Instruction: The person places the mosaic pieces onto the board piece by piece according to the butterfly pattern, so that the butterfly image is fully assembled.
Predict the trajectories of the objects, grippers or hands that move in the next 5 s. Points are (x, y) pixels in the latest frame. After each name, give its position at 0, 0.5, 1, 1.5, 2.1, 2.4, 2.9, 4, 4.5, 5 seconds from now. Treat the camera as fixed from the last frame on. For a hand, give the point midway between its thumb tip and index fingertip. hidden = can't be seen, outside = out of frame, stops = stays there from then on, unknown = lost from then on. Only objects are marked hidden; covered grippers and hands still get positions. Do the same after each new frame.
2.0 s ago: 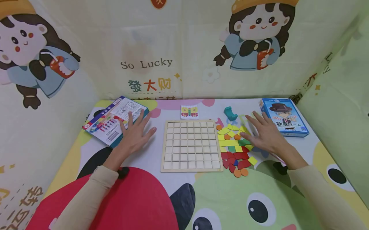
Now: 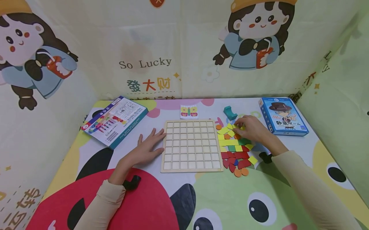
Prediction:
yellow rounded-corner tile: (234, 127) (234, 126) (228, 126) (209, 128) (186, 128) (175, 129) (170, 130) stops
right hand: (235, 129) (236, 129) (229, 128) (209, 129) (185, 129) (175, 129) (169, 131) (173, 129) (214, 125) (244, 128)

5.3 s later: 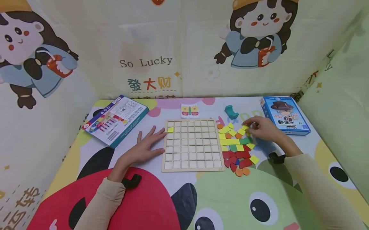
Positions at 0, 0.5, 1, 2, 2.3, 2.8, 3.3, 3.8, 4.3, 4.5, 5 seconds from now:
yellow square tile: (245, 127) (245, 124) (245, 123) (192, 127) (181, 127) (177, 129) stops
right hand: (246, 129) (247, 125) (247, 125) (192, 128) (180, 129) (177, 130) (176, 130) (195, 126) (228, 124) (231, 126) (231, 126)

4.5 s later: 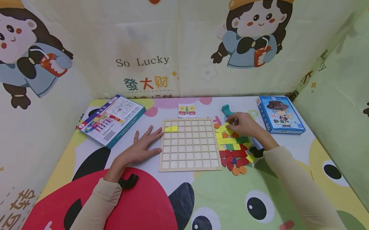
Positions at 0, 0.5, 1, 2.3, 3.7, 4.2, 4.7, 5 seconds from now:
yellow curved tile: (227, 125) (228, 124) (227, 123) (216, 120) (184, 127) (181, 129) stops
right hand: (228, 125) (228, 125) (227, 125) (216, 121) (182, 129) (179, 130) (181, 130) (195, 126)

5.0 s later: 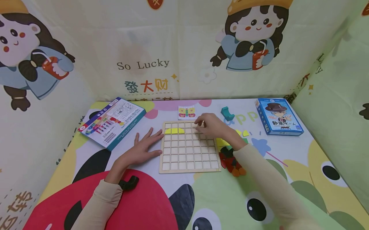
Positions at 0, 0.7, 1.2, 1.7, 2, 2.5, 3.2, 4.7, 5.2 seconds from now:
orange round tile: (216, 128) (217, 128) (217, 126) (212, 124) (200, 128) (189, 130) stops
right hand: (195, 128) (215, 129) (217, 128) (211, 126) (198, 129) (188, 131) (187, 132) (243, 133) (247, 135)

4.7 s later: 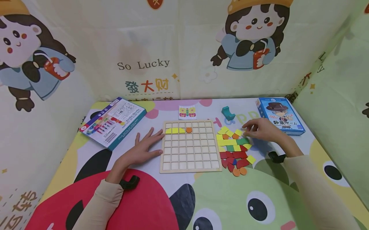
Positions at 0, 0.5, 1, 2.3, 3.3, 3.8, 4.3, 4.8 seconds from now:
yellow curved tile: (246, 133) (246, 133) (245, 133) (244, 131) (209, 129) (196, 130) stops
right hand: (244, 133) (248, 134) (249, 134) (248, 134) (211, 130) (197, 131) (197, 132) (210, 127)

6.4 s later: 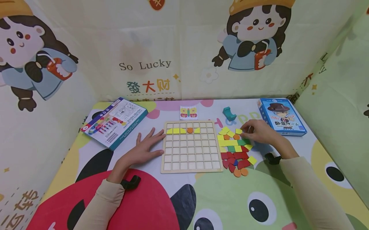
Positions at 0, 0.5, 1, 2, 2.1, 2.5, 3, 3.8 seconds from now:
yellow square tile: (239, 132) (228, 129) (209, 129) (204, 130) stops
right hand: (242, 134) (231, 132) (211, 131) (206, 132) (208, 131) (220, 127) (225, 132) (223, 133)

